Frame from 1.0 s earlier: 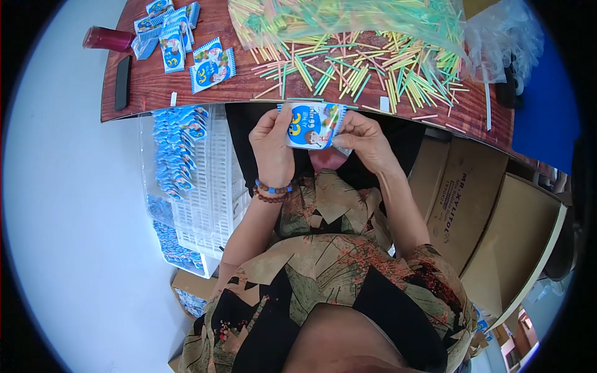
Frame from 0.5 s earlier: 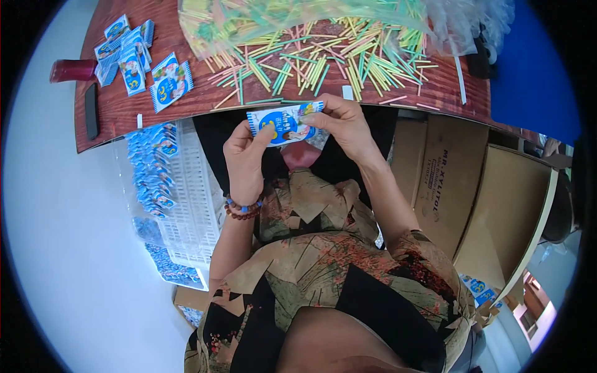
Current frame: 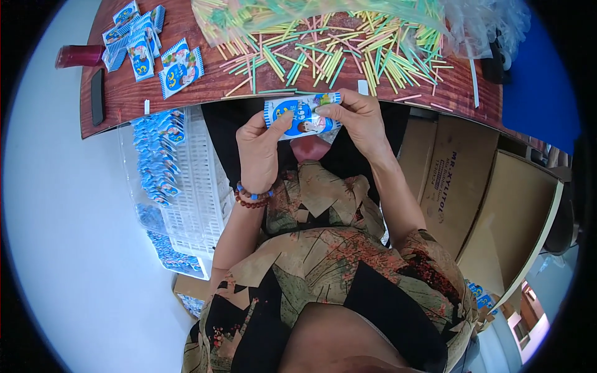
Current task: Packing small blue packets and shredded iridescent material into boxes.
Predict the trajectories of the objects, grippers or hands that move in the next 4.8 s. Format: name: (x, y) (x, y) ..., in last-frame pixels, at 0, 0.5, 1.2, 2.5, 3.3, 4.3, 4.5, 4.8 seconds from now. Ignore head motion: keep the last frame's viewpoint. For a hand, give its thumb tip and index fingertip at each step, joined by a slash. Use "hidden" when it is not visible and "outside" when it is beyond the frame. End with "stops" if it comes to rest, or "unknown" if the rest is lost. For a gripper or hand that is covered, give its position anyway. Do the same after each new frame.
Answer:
small blue and white packet: (303, 116) (299, 113) (288, 112) (289, 110) stops
bunch of thin pastel candy sticks: (393, 64) (393, 64) (393, 64) (387, 66) (381, 47) (381, 32) (376, 37) (374, 35)
left hand: (287, 115)/(290, 107) (270, 112)/(280, 114) (257, 113)/(272, 117) (260, 112)/(273, 118) (264, 114)/(277, 117) stops
right hand: (321, 110)/(318, 108) (329, 121)/(329, 97) (375, 85)/(378, 75) (383, 77)/(391, 65) (391, 58)/(385, 38) (378, 29)/(374, 17) (366, 36)/(366, 21) (360, 36)/(362, 16)

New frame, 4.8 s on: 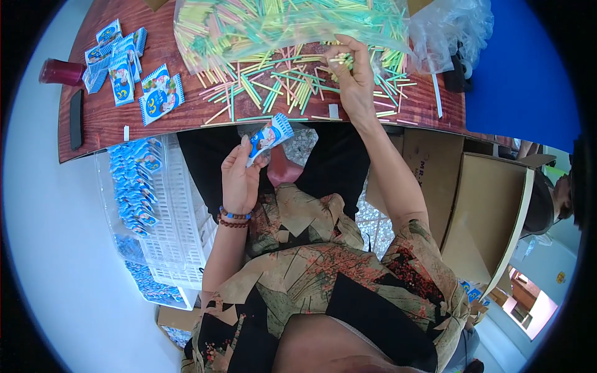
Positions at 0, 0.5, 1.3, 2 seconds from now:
small blue and white packet: (269, 137) (265, 133) (270, 98) (266, 85)
bunch of thin pastel candy sticks: (343, 61) (348, 62) (315, 61) hidden
left hand: (243, 141)/(255, 144) (239, 140)/(252, 142) (239, 108)/(253, 105) (235, 94)/(244, 88)
right hand: (330, 62)/(332, 43) (345, 51)/(339, 49) (344, 45)/(322, 38) (300, 45)/(277, 49)

